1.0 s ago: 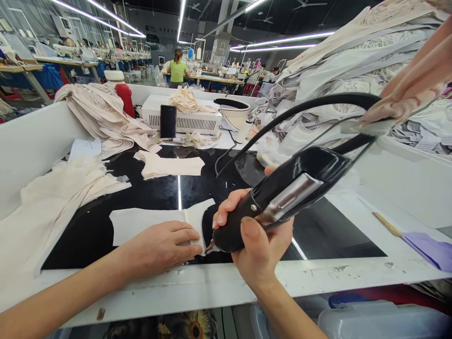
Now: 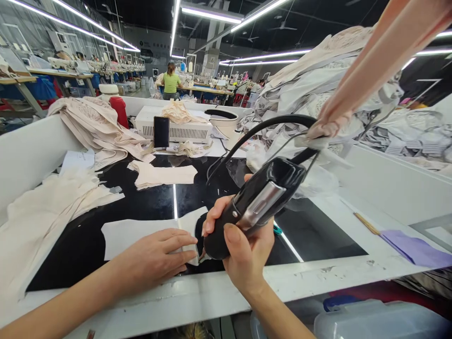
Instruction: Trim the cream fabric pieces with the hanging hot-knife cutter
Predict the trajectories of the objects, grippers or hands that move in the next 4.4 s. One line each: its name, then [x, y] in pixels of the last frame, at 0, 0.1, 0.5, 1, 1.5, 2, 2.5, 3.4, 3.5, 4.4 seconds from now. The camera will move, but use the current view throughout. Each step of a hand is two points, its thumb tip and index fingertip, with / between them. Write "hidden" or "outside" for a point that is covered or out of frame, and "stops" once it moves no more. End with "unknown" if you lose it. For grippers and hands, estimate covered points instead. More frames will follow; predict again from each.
black hot-knife cutter: [256, 204] [270, 198] [286, 185] [272, 182] [272, 182] [273, 182] [282, 188] [279, 191] [280, 193] [263, 187]
cream fabric piece: [155, 232] [154, 231] [157, 244] [149, 251] [147, 250] [147, 251] [148, 250] [151, 250] stops
left hand: [187, 263]/[196, 257] [184, 267]/[193, 256] [187, 291]/[196, 283] [205, 250]/[212, 239] [205, 249]/[208, 239] [206, 248]/[208, 239] [208, 246]/[209, 238] [202, 245]/[208, 239] [201, 246]/[206, 242] [197, 247]/[202, 247]
right hand: [223, 220]/[236, 203] [233, 210]/[250, 197] [250, 191]/[266, 184] [244, 188]/[253, 184] [243, 191]/[253, 183] [242, 189]/[254, 183] [248, 196]/[258, 189] [242, 198]/[258, 190] [244, 201]/[259, 191] [230, 194]/[244, 187]

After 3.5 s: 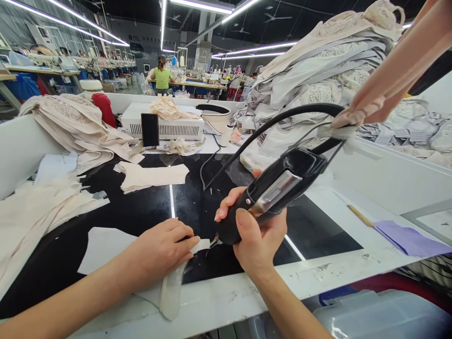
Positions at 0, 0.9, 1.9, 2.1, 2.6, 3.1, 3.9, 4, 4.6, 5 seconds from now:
black hot-knife cutter: [270, 194] [253, 188] [268, 196] [263, 198] [260, 199] [273, 200] [284, 218] [284, 220] [281, 225] [284, 214]
cream fabric piece: [140, 259] [141, 260] [141, 261] [142, 261] [141, 261] [141, 262] [146, 248] [147, 248] [150, 245] [152, 244]
left hand: [192, 251]/[198, 245] [188, 252]/[194, 251] [188, 253]/[194, 251] [187, 254]/[193, 250] [187, 255]/[194, 251] [187, 253]/[193, 251] [158, 261]/[184, 255] [161, 259]/[181, 260] [179, 270]/[188, 256] [193, 302]/[196, 259]
right hand: [232, 204]/[249, 192] [218, 197]/[233, 188] [235, 205]/[245, 188] [229, 208]/[245, 179] [225, 208]/[242, 183] [237, 207]/[252, 184] [234, 226]/[253, 214] [233, 229]/[252, 217] [228, 234]/[252, 216] [232, 225]/[250, 209]

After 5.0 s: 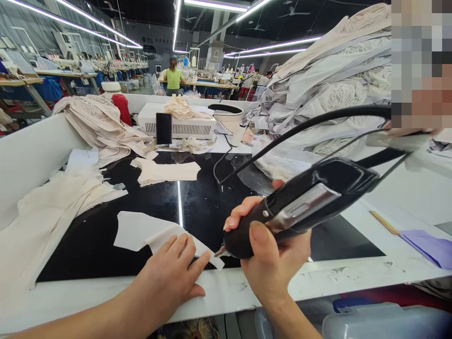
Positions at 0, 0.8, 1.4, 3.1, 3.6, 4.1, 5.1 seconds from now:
black hot-knife cutter: [299, 207] [270, 189] [248, 185] [232, 172] [259, 189] [283, 206] [281, 206]
cream fabric piece: [165, 235] [164, 236] [162, 235] [147, 240] [166, 239] [172, 246] [165, 251]
left hand: [202, 293]/[206, 253] [201, 293]/[207, 254] [194, 292]/[204, 254] [156, 245]/[182, 245] [180, 240]/[181, 229] [178, 240]/[192, 238] [192, 255]/[191, 255]
right hand: [248, 215]/[265, 203] [231, 196]/[247, 184] [217, 192]/[231, 188] [198, 193]/[229, 153] [221, 194]/[249, 176] [240, 215]/[262, 190] [238, 218]/[259, 192]

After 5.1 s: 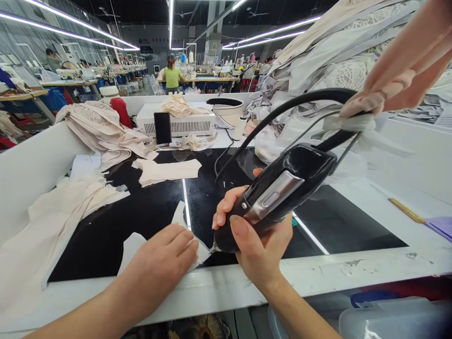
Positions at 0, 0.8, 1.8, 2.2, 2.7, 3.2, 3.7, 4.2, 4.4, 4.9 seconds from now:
black hot-knife cutter: [274, 198] [276, 195] [267, 180] [253, 179] [261, 184] [259, 180] [242, 176] [232, 180] stops
cream fabric piece: [168, 249] [164, 249] [167, 253] [168, 252] [175, 254] [176, 260] [175, 259] [170, 263] stops
left hand: [194, 252]/[194, 251] [195, 266]/[206, 255] [197, 266]/[205, 252] [202, 274]/[207, 253] [192, 264]/[193, 250] [187, 267]/[194, 250] [182, 264]/[194, 250] [178, 239]/[183, 238] [177, 232]/[187, 231] [168, 240]/[179, 241]
right hand: [229, 212]/[253, 184] [227, 215]/[251, 188] [221, 191]/[239, 168] [209, 189]/[231, 163] [212, 198]/[234, 166] [211, 193]/[232, 162] [198, 187]/[221, 164] [192, 191]/[214, 176] [189, 191]/[213, 178] [190, 191]/[215, 172]

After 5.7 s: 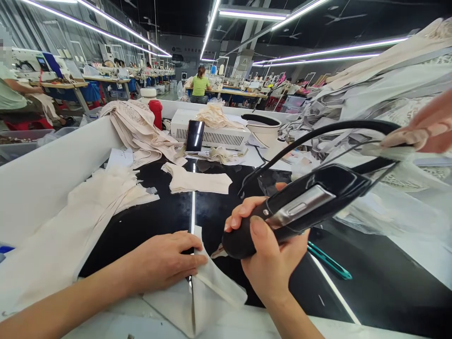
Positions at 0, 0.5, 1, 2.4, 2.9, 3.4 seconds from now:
black hot-knife cutter: [295, 210] [284, 200] [294, 194] [293, 189] stops
cream fabric piece: [199, 292] [199, 291] [193, 289] [191, 290] [188, 301] [188, 298]
teal thread snips: [326, 259] [326, 259] [326, 259] [357, 277] [258, 290] [240, 288]
left hand: [195, 265]/[206, 263] [197, 268]/[207, 262] [193, 258]/[200, 256] [238, 280]/[232, 270] [245, 299]/[242, 292] [242, 300]/[241, 302]
right hand: [247, 209]/[271, 199] [239, 203]/[263, 191] [258, 202]/[282, 186] [351, 286]/[333, 259] [277, 307]/[247, 277] [254, 304]/[229, 278]

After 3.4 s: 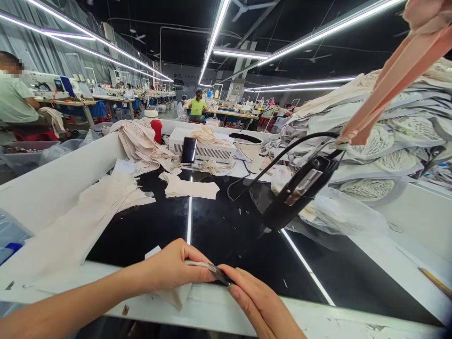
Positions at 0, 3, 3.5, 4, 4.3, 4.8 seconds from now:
cream fabric piece: [177, 280] [172, 287] [179, 287] [185, 253] [189, 212] [189, 189]
teal thread snips: [222, 276] [234, 289] [280, 258] [288, 249] stops
left hand: [219, 277]/[220, 284] [217, 297]/[219, 302] [217, 279]/[219, 284] [197, 231]/[197, 235] [176, 185]/[174, 190] [174, 183]/[178, 186]
right hand: [230, 283]/[212, 267] [241, 298]/[226, 279] [277, 265]/[274, 246] [183, 254]/[188, 268] [194, 211]/[193, 220] [211, 186]/[206, 187]

